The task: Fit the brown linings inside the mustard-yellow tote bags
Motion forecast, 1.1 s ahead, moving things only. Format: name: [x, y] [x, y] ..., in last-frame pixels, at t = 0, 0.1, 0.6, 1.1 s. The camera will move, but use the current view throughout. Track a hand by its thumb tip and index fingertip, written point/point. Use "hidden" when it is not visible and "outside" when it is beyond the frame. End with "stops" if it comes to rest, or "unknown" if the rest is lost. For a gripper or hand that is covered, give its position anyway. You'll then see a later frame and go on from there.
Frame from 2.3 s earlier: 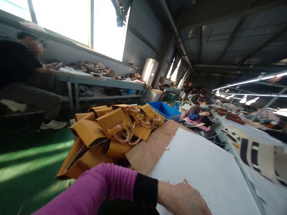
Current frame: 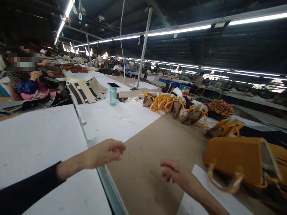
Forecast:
left hand: [120, 159]/[125, 156] [133, 132]/[135, 132] [153, 106]/[151, 103] [161, 106]/[159, 104]
right hand: [163, 170]/[160, 173] [167, 142]/[166, 145] unknown

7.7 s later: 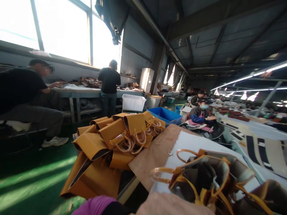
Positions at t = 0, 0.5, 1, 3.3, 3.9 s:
brown-lined yellow tote with zipper strap: [200, 179] [200, 179] [202, 178] [181, 187] [183, 196]

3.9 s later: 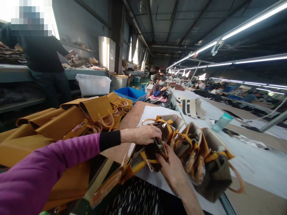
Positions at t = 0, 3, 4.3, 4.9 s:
brown-lined yellow tote with zipper strap: [146, 156] [150, 158] [151, 154] [154, 154]
left hand: [155, 141]/[160, 144] [159, 135]/[156, 139] [153, 133]/[153, 133] [150, 134]/[154, 134]
right hand: [159, 153]/[159, 144] [168, 148]/[165, 143] [168, 140]/[163, 141] [172, 144]/[168, 145]

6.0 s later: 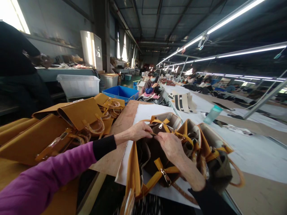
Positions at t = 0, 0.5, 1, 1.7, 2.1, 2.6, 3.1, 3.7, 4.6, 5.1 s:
brown-lined yellow tote with zipper strap: [152, 162] [156, 164] [155, 176] [149, 172] [148, 170] [152, 165] [153, 167] [153, 166] [151, 165] [150, 165]
left hand: [151, 138]/[152, 139] [152, 142]/[153, 129] [131, 166]/[135, 157] [130, 152]/[134, 151] [132, 146]/[131, 151] [151, 145]/[153, 146] [157, 146]/[154, 147] [157, 143]/[155, 147] [147, 144]/[147, 144] [139, 144]/[137, 147]
right hand: [156, 136]/[159, 142] [157, 136]/[156, 137] [174, 155]/[175, 161] [171, 156]/[166, 154] [172, 156]/[170, 162] [171, 154]/[166, 156] [166, 149]/[167, 152] [162, 144]/[161, 147] [153, 143]/[155, 147] [154, 144]/[157, 150]

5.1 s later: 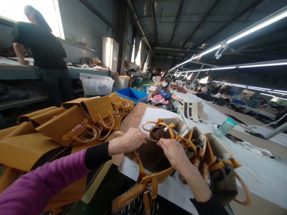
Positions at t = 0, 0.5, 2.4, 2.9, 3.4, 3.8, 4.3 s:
brown-lined yellow tote with zipper strap: [152, 160] [151, 167] [159, 160] [152, 159] [154, 158] [153, 161] [146, 159]
left hand: [145, 141]/[142, 143] [132, 143]/[131, 147] [146, 141]/[153, 137] unknown
right hand: [157, 143]/[160, 149] [160, 150]/[162, 158] [188, 167]/[181, 160] [190, 201]/[187, 200] [173, 170]/[175, 167] [175, 173]/[178, 171] [169, 165]/[170, 161]

